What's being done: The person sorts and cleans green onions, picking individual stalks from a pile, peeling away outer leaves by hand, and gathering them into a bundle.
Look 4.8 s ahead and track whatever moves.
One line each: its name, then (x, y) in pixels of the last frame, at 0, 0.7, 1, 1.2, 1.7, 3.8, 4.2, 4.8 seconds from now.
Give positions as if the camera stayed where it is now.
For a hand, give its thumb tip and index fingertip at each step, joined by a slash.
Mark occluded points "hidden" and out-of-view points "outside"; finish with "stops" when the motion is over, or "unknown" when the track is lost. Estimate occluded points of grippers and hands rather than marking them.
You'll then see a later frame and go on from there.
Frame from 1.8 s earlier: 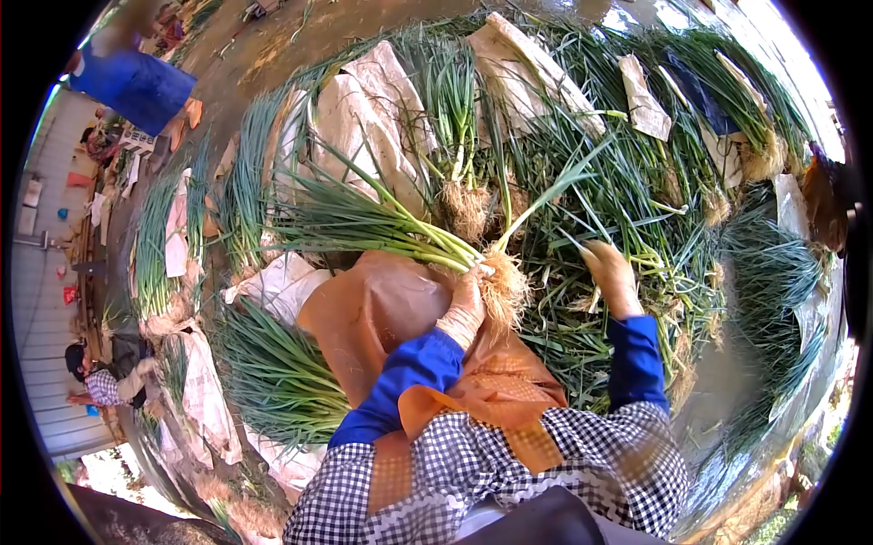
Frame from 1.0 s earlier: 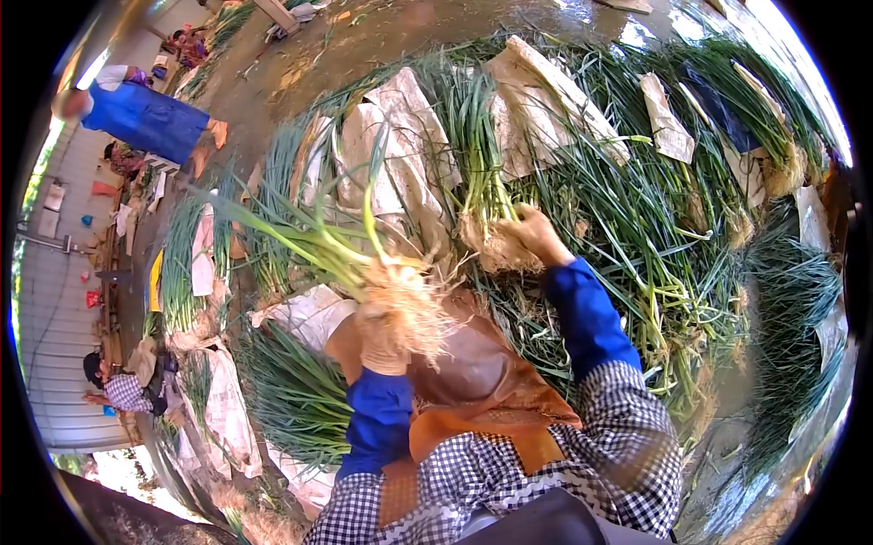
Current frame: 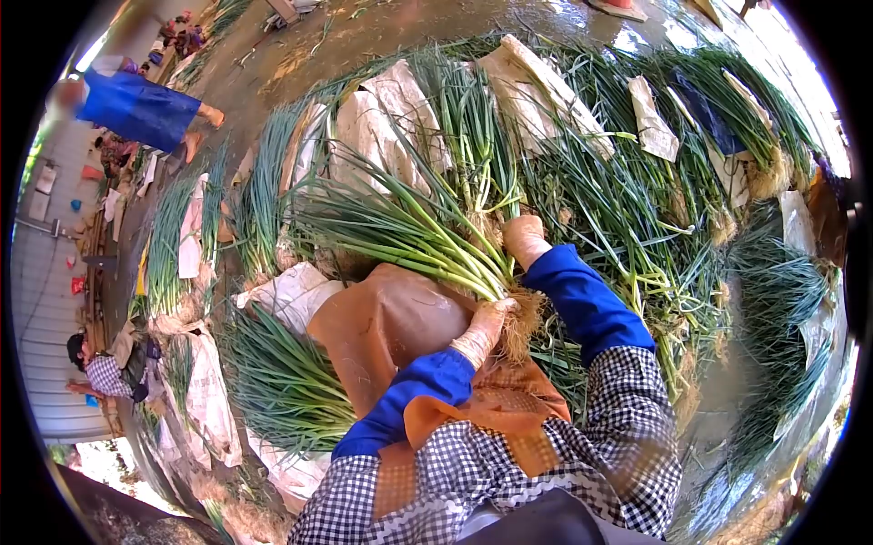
bunch of green onions: (430, 249) (437, 254) (432, 253) (436, 255) (443, 255) (440, 257) (408, 268) (368, 248)
left hand: (512, 302)/(513, 298) (504, 301)/(506, 292) (500, 302)/(509, 287) (498, 299)/(507, 280) (500, 304)/(511, 294) (494, 311)/(511, 298) (416, 331)/(443, 320) (358, 284)/(447, 281)
right hand: (506, 235)/(513, 234) (580, 252)/(588, 239) (517, 277)/(524, 280) (561, 288)/(559, 301) (532, 280)/(522, 277) (515, 268)/(519, 247) (525, 221)/(520, 222) (425, 222)/(413, 212)

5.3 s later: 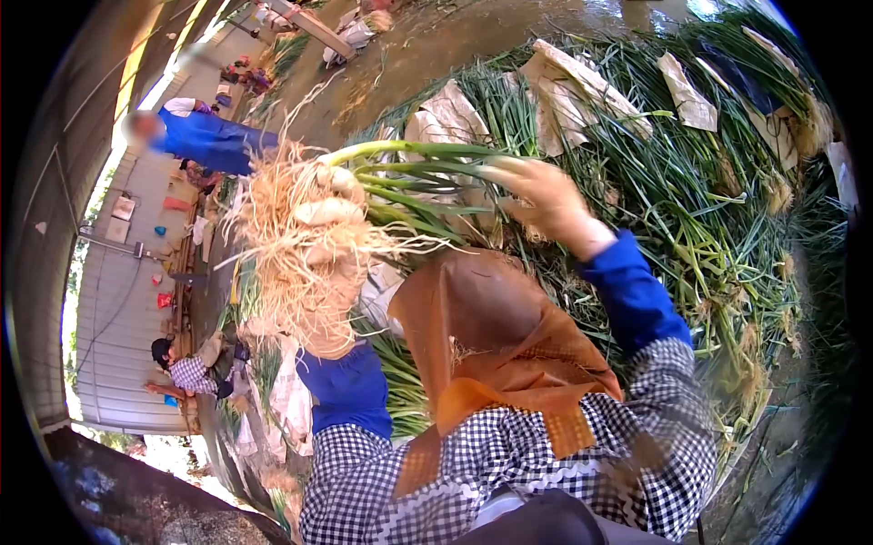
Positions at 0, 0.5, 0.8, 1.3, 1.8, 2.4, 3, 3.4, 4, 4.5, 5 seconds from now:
bunch of green onions: (375, 198) (305, 190) (320, 186) (286, 213) (221, 305) (378, 415) (385, 411) (385, 411) hidden hidden hidden
bunch of green onions: hidden hidden hidden hidden hidden hidden hidden hidden (530, 167) (546, 181) (537, 200)
left hand: (268, 198)/(320, 161) (182, 181)/(200, 143) (197, 180)/(209, 151) (180, 199)/(187, 167) (146, 320)/(135, 307) (406, 419)/(410, 410) (399, 435)/(413, 440) (410, 418)/(405, 413) (374, 307)/(370, 301) (546, 240)/(557, 239) (541, 251)/(546, 257)
right hand: (514, 197)/(499, 171) (446, 231)/(433, 223) (431, 224)/(424, 221) (394, 242)/(382, 228) (567, 216)/(572, 214) (600, 238)/(597, 238) (609, 236)/(608, 234) (561, 263)/(559, 254) (583, 202)/(594, 207) (553, 207)/(545, 219) (616, 251)/(619, 268)

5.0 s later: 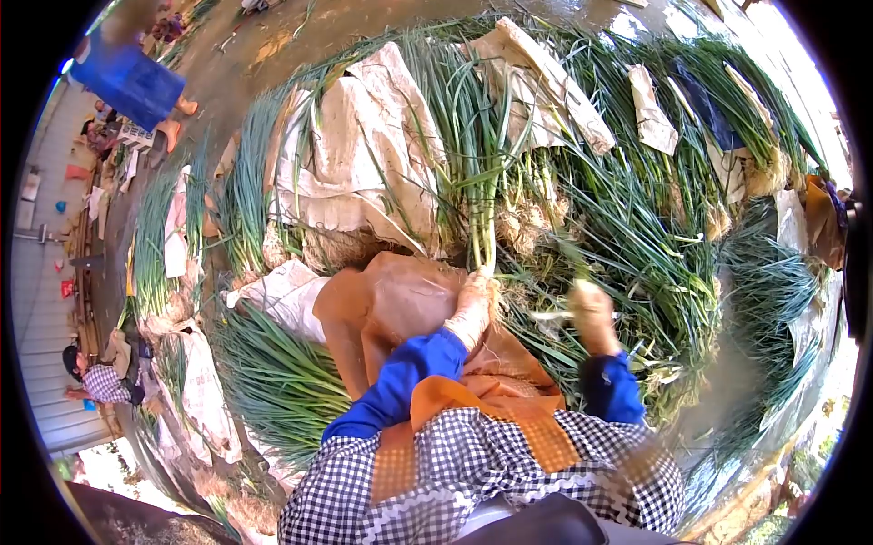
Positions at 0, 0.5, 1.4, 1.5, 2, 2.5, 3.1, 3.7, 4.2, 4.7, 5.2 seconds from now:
bunch of green onions: (482, 204) (483, 207) (496, 205) (497, 206) (502, 212) (496, 203) (415, 177) (456, 213) (470, 218) (471, 220) (463, 216)
left hand: (486, 268)/(491, 275) (496, 278)/(491, 267) (506, 286)/(499, 273) (508, 286)/(506, 283) (499, 279)/(503, 273) (494, 278)/(502, 274) (444, 240)/(446, 235) (497, 283)/(505, 278) (508, 290)/(509, 284) (503, 286)/(506, 281) (498, 286)/(498, 285)
right hand: (575, 285)/(573, 300) (503, 241)/(506, 258) (496, 219)/(509, 229) (510, 211)/(496, 235) (561, 281)/(555, 294) (499, 257)/(496, 250) (505, 206)/(509, 208) (589, 267)/(601, 272) (544, 260)/(537, 265) (582, 286)/(578, 299) (494, 254)/(512, 263)

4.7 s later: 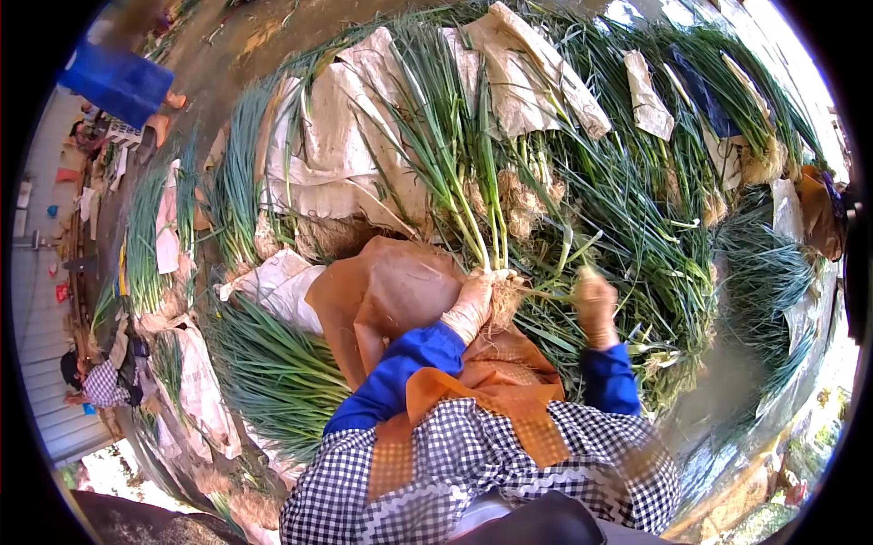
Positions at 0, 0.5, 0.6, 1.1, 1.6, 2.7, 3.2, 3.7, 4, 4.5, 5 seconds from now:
bunch of green onions: (467, 204) (459, 200) (460, 199) (390, 144) (291, 163) (357, 195) (403, 227) (419, 225) (430, 223) (422, 223) (422, 221)
left hand: (500, 271)/(503, 266) (495, 271)/(495, 270) (491, 267)/(495, 265) (417, 217)/(430, 183) (308, 231)/(319, 208) (433, 236)/(436, 224) (495, 267)/(492, 263) (482, 271)/(492, 271) (488, 265)/(490, 265) (474, 269)/(483, 270) (468, 258)/(481, 254)
right hand: (581, 271)/(577, 284) (492, 239)/(510, 248) (505, 260)/(523, 272) (517, 183)/(537, 172) (437, 155)/(457, 138) (474, 185)/(488, 188) (486, 249)/(498, 256) (479, 199)/(467, 201) (489, 223)/(484, 212) (479, 210)/(484, 192) (562, 308)/(565, 301)

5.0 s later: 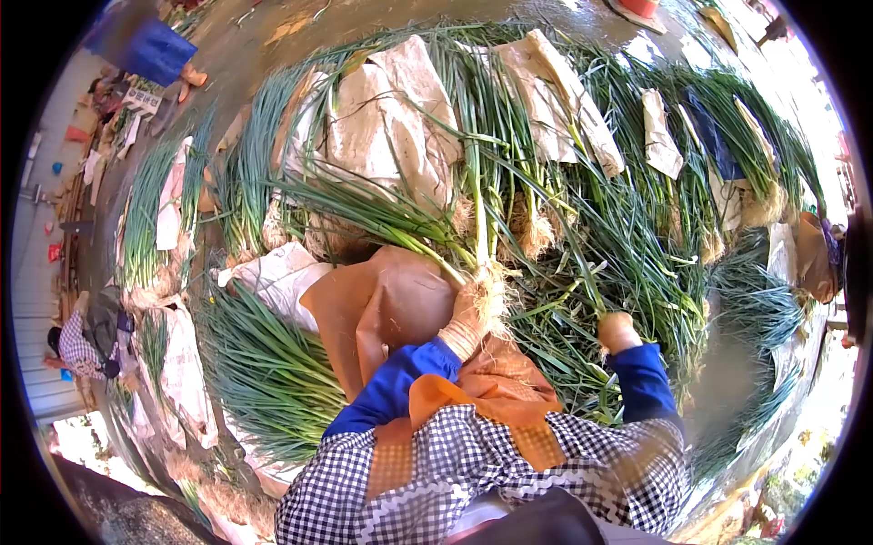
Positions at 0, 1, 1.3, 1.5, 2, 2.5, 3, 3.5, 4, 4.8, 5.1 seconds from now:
bunch of green onions: (443, 229) (447, 238) (443, 238) (440, 237) (425, 220) (451, 231) (459, 241) (460, 235) (463, 229) (465, 235) (473, 234)
left hand: (484, 270)/(497, 268) (499, 288)/(507, 280) (490, 293)/(498, 290) (479, 290)/(492, 288) (468, 271)/(484, 264) (495, 282)/(503, 279) (504, 298)/(506, 293) (483, 290)/(501, 287) (487, 294)/(508, 283) (504, 295)/(510, 289) (505, 294)/(512, 289)
right hand: (565, 328)/(567, 322) (510, 255)/(504, 258) (489, 258)/(478, 260) (487, 265)/(480, 274) (488, 228)/(489, 233) (525, 278)/(519, 276) (514, 272)/(509, 259) (607, 302)/(610, 296) (530, 206)/(543, 211) (531, 238)/(516, 239) (528, 275)/(527, 262)

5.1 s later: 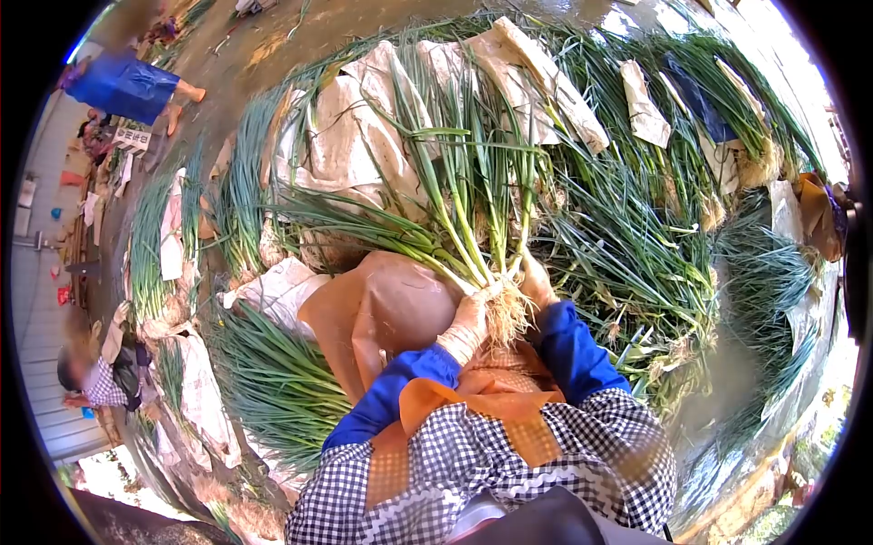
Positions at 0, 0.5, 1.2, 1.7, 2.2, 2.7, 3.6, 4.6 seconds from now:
left hand: (496, 285)/(503, 279) (500, 286)/(499, 276) (495, 280)/(498, 270) (490, 283)/(490, 270) (484, 278)/(494, 268) (470, 270)/(485, 259) (485, 275)/(491, 267) (489, 277)/(491, 269)
right hand: (517, 263)/(516, 250) (509, 244)/(521, 239) (619, 272)/(620, 277) (494, 239)/(492, 225) (543, 248)/(546, 252) (578, 277)/(583, 277) (532, 277)/(523, 279) (645, 278)/(640, 285)

